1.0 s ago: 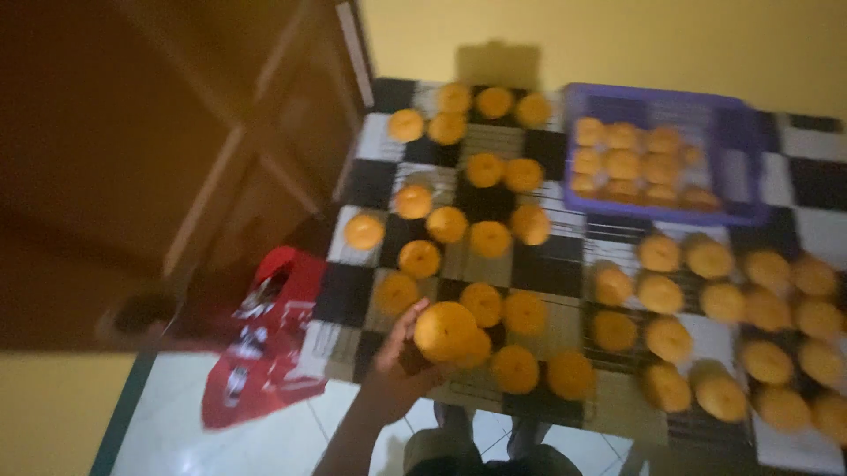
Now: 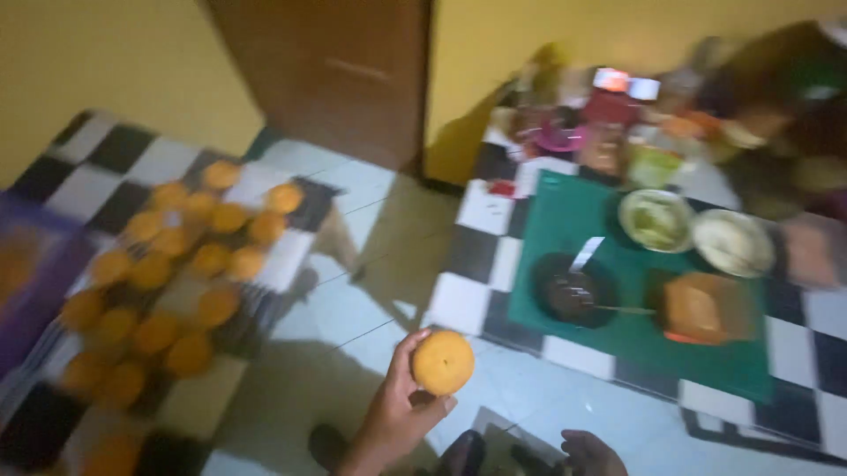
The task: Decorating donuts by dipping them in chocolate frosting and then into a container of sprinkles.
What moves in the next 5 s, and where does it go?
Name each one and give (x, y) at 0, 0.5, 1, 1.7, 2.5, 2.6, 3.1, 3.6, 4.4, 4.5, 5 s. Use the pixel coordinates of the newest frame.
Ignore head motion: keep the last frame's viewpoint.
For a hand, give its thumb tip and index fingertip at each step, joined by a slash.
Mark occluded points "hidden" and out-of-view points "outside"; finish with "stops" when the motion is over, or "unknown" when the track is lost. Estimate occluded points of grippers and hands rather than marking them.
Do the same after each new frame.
golden round donut: (442, 362) (542, 312) (554, 275) (553, 333) (550, 283) (549, 293) (543, 310) (531, 310) (576, 314) (583, 315) (585, 316)
chocolate-coated metal spoon: (611, 308) (611, 308) (591, 305) (599, 307) (590, 299) (596, 303) (610, 313) (602, 320) (613, 296) stops
left hand: (448, 399)/(427, 334) (548, 344)/(528, 286) (566, 302)/(536, 259) (573, 354)/(533, 316) (572, 298)/(528, 267) (571, 306)/(529, 276) (561, 329)/(527, 300) (553, 329)/(512, 297) (590, 336)/(559, 295) (597, 338)/(567, 295) (600, 340)/(571, 298)
right hand: (599, 432)/(576, 432) (629, 336)/(621, 325) (605, 307)/(607, 310) (617, 316)/(609, 313) (620, 305)/(605, 297) (622, 311)/(612, 303) (623, 319)/(620, 322) (621, 323)/(601, 321) (641, 301)/(631, 305) (640, 305)/(630, 304) (642, 311)/(631, 305)

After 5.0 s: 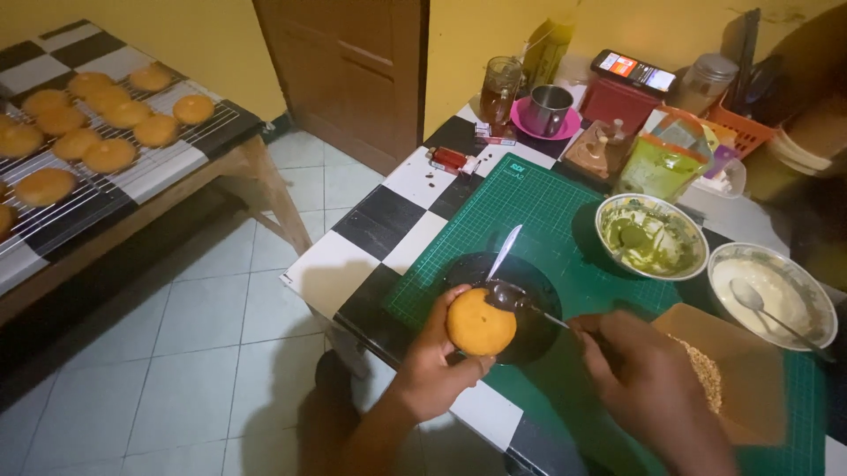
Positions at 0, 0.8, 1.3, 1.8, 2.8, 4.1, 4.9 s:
golden round donut: (480, 321) (487, 331) (486, 333) (478, 331) (480, 335) stops
chocolate-coated metal spoon: (535, 308) (524, 338) (535, 328) (528, 336) (518, 344) (521, 352) (518, 360)
left hand: (492, 364)/(471, 290) (498, 369)/(476, 295) (494, 377)/(475, 300) (493, 382)/(465, 295) (495, 381)/(464, 299) (502, 391)/(477, 308) (498, 392)/(463, 296)
right hand: (581, 342)/(568, 331) (568, 375)/(556, 359) (573, 362)/(560, 347) (586, 369)/(565, 354) (569, 380)/(554, 367) (574, 387)/(555, 371) (575, 400)/(569, 395)

